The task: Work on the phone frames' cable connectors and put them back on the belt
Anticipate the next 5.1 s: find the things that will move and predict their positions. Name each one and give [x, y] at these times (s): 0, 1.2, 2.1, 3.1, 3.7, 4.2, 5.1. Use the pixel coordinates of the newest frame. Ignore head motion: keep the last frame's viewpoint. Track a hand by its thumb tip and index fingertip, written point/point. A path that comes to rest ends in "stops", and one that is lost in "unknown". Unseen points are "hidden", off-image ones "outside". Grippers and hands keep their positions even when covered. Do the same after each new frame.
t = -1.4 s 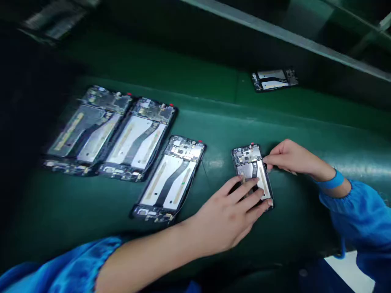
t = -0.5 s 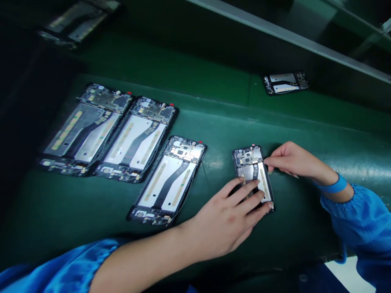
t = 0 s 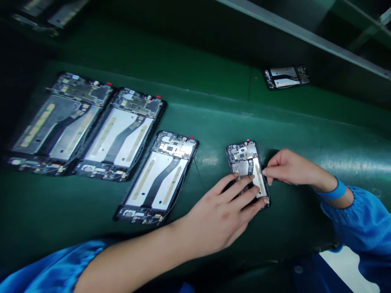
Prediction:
open phone frame with black ribbon cable: [247, 173] [252, 181] [295, 96] stops
open phone frame with white plate and black ribbon cable: [286, 77] [286, 77] [314, 112] [297, 231] [265, 214] [256, 213] [258, 213]
left hand: [190, 219]/[205, 203] [190, 217]/[203, 203] [228, 91]/[218, 87] [207, 179]/[208, 168] [211, 195]/[213, 188] [214, 195]/[208, 195] [214, 194]/[208, 197]
right hand: [201, 173]/[206, 183] [210, 197]/[220, 209] [224, 174]/[220, 185] [210, 197]/[224, 192] [213, 211]/[228, 213] [220, 198]/[224, 210] [218, 193]/[224, 206]

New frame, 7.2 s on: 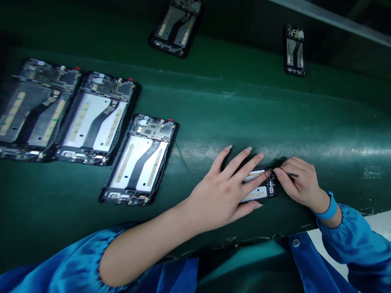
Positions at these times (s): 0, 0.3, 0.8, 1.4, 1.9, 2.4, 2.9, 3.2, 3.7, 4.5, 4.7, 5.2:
open phone frame with white plate and black ribbon cable: [241, 186] [243, 185] [245, 174] [258, 164] [259, 176] [260, 187] [255, 183] [254, 183] [254, 184] [256, 189] [258, 190] [270, 197]
left hand: [199, 203]/[207, 175] [196, 198]/[202, 174] [204, 202]/[209, 175] [204, 193]/[212, 177] [191, 176]/[187, 143] [192, 192]/[186, 162] [177, 159]/[178, 165] [180, 161]/[179, 166] [179, 163]/[178, 166] [209, 160]/[209, 167] [209, 164]/[208, 168] [202, 172]/[193, 167]
right hand: [213, 173]/[216, 181] [218, 157]/[216, 168] [231, 161]/[223, 169] [227, 148]/[223, 160] [213, 175]/[218, 192] [216, 169]/[222, 184] [217, 170]/[223, 184] [216, 172]/[223, 184] [216, 172]/[222, 184] [215, 169]/[220, 182] [215, 169]/[219, 182] [223, 158]/[216, 158]

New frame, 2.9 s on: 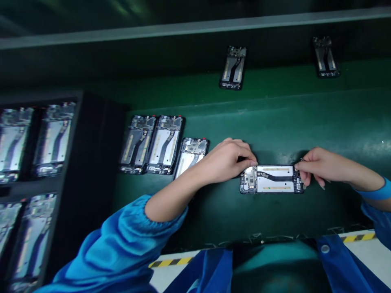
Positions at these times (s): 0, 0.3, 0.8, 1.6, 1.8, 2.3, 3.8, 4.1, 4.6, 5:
open phone frame with white plate and black ribbon cable: [271, 179] [270, 179] [270, 179] [275, 185] [277, 186] [289, 192] [335, 53] stops
open phone frame with grey plate and black ribbon cable: [233, 68] [233, 68] [233, 68] [233, 68] [233, 68] [233, 68] [291, 190] [273, 191] [262, 189] [251, 186]
left hand: [194, 162]/[195, 167] [196, 163]/[197, 168] [196, 165]/[195, 169] [223, 160]/[225, 167] [224, 164]/[224, 168] [218, 172]/[210, 168] [212, 168]/[200, 162] [211, 170]/[207, 169] [214, 177]/[209, 178] [216, 175]/[212, 178]
right hand: [233, 170]/[241, 183] [232, 171]/[241, 183] [233, 172]/[240, 183] [232, 169]/[237, 181] [231, 169]/[236, 181] [237, 157]/[231, 158] [236, 140]/[245, 151] [216, 184]/[230, 182] [220, 186]/[238, 192] [224, 180]/[230, 193]

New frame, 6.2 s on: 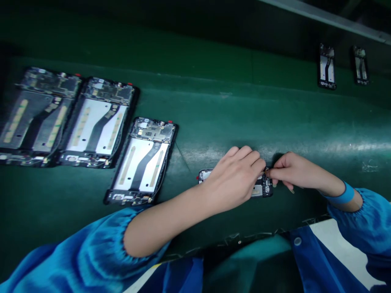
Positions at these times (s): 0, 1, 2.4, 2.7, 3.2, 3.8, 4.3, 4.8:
open phone frame with grey plate and black ribbon cable: [236, 183] [237, 182] [242, 180] [239, 176] [236, 176] [234, 169] [233, 166] [233, 165]
left hand: [195, 171]/[194, 176] [196, 198]/[202, 175] [180, 178]/[184, 164] [154, 171]/[158, 173] [159, 170]/[162, 173] [158, 169]/[162, 173] stops
right hand: [206, 176]/[212, 188] [208, 183]/[210, 187] [205, 171]/[213, 182] [204, 173]/[213, 182] [202, 172]/[189, 169] [174, 175]/[178, 178] [174, 171]/[177, 174] [173, 171]/[177, 175]

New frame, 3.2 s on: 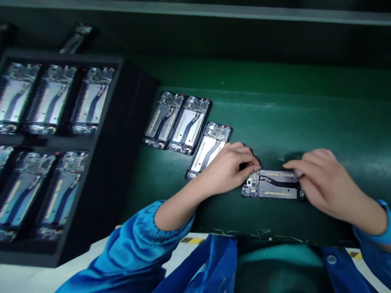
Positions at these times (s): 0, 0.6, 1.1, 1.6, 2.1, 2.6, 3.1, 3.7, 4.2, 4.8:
open phone frame with grey plate and black ribbon cable: [274, 185] [270, 178] [268, 175] [268, 174] [270, 176] [273, 177] [279, 185] [279, 192] stops
left hand: [197, 168]/[197, 171] [195, 167]/[198, 171] [194, 166]/[197, 172] [193, 167]/[197, 171] [195, 167]/[198, 171] [197, 166]/[199, 170] [205, 165]/[206, 171] [226, 192]/[232, 181] [226, 193]/[235, 178] [226, 193]/[235, 177]
right hand: [236, 175]/[223, 171] [208, 174]/[211, 178] [208, 171]/[211, 174] [207, 171]/[211, 175] [210, 169]/[212, 174] [214, 170]/[219, 172] [219, 166]/[223, 169] [259, 163]/[258, 179] [253, 158]/[259, 176] [248, 170]/[252, 184]

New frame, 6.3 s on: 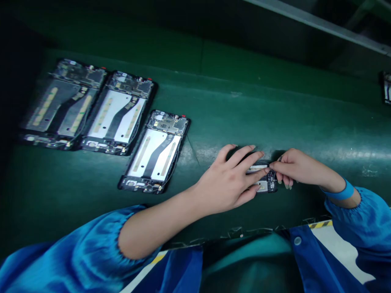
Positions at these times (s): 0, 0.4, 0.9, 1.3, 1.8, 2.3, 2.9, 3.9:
open phone frame with grey plate and black ribbon cable: [244, 180] [245, 179] [242, 177] [242, 179] [242, 181] [243, 187] [255, 184] [262, 181]
left hand: [196, 186]/[204, 172] [196, 185]/[204, 173] [170, 164]/[173, 168] [180, 165]/[181, 170] [184, 162]/[186, 169] [199, 161]/[198, 165] [201, 164]/[200, 167] [202, 163]/[207, 164]
right hand: [209, 169]/[218, 184] [209, 170]/[215, 185] [208, 171]/[214, 186] [208, 171]/[213, 186] [208, 171]/[212, 186] [206, 171]/[212, 185] [215, 163]/[207, 165] [212, 160]/[223, 175]

